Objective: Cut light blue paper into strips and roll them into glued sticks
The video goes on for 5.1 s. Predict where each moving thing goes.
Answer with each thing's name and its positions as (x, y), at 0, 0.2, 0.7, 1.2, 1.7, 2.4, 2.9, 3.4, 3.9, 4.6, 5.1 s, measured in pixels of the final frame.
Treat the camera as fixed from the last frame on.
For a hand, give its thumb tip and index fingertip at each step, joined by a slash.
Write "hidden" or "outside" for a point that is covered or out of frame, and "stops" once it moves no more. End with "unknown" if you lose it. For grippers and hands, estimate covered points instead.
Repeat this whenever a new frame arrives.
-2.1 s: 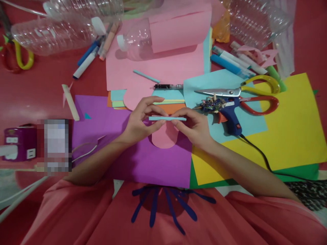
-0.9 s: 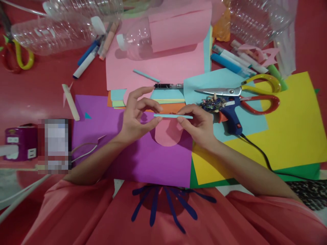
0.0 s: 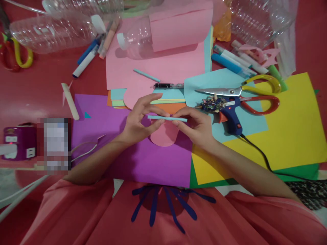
pink paper cutout with light blue rolled stick: (165, 131) (164, 129) (164, 133) (167, 128) (166, 130) (144, 117) (128, 98) stops
light blue paper sheet: (224, 101) (224, 101) (224, 101) (224, 101) (224, 101) (224, 101) (224, 101) (224, 101) (224, 101) (224, 109) (171, 125)
blue hot glue gun: (228, 110) (228, 110) (228, 110) (228, 110) (228, 110) (228, 110) (228, 110) (228, 109) (243, 95) (240, 88) (257, 89)
scissors with yellow and red handles: (238, 92) (238, 92) (238, 92) (238, 92) (238, 92) (238, 92) (238, 92) (238, 92) (238, 92) (238, 92) (240, 78)
left hand: (167, 125)/(162, 96) (164, 120)/(158, 94) (167, 122)/(162, 101) (164, 119)/(155, 90) (140, 92)/(135, 94) (145, 96)/(144, 97) (151, 96)/(151, 97) (181, 92)/(188, 91) (179, 98)/(187, 96) (196, 116)/(206, 116) (141, 122)/(145, 106)
right hand: (171, 121)/(170, 121) (173, 118)/(171, 118) (173, 119)/(166, 119) (177, 115)/(172, 115) (176, 118)/(172, 119) (180, 116)/(177, 119) (230, 123)/(222, 130) (211, 124)/(229, 112) (231, 109)/(232, 108) (227, 103)/(233, 105) (238, 107)/(249, 107)

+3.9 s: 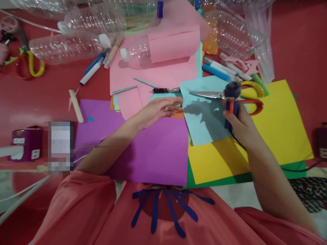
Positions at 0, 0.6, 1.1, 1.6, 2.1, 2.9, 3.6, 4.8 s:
light blue paper sheet: (216, 110) (214, 111) (167, 126) (160, 121) (167, 127) (167, 137) (166, 137) (166, 142)
blue hot glue gun: (231, 99) (227, 93) (241, 94) (252, 118) stops
scissors with yellow and red handles: (225, 95) (225, 95) (226, 85) (232, 87) stops
left hand: (175, 102)/(182, 101) (192, 119)/(201, 118) (141, 124)/(145, 110) (133, 117)/(135, 110) (138, 133)/(133, 117) (167, 151)/(169, 132) (153, 138)/(156, 124) (157, 133)/(167, 122)
right hand: (222, 112)/(224, 111) (218, 106)/(224, 109) (229, 110)/(238, 110) unknown

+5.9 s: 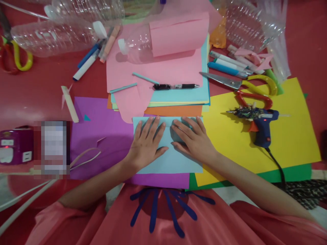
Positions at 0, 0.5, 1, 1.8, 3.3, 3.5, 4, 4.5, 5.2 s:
light blue paper sheet: (168, 143) (168, 143) (168, 143) (167, 144) (168, 144) (168, 147) (169, 144) (168, 144) (174, 101)
left hand: (165, 145)/(165, 124) (164, 145)/(166, 124) (166, 145)/(165, 124) (165, 144)/(165, 124) (155, 139)/(153, 123) (167, 140)/(165, 123) (146, 136)/(146, 121) (144, 133)/(142, 119) (148, 107)/(155, 105)
right hand: (173, 141)/(170, 129) (173, 141)/(169, 129) (173, 142)/(170, 129) (175, 142)/(176, 127) (186, 130)/(186, 124) (174, 133)/(170, 130) (191, 130)/(187, 127) (195, 123)/(191, 120) (230, 108)/(233, 91)

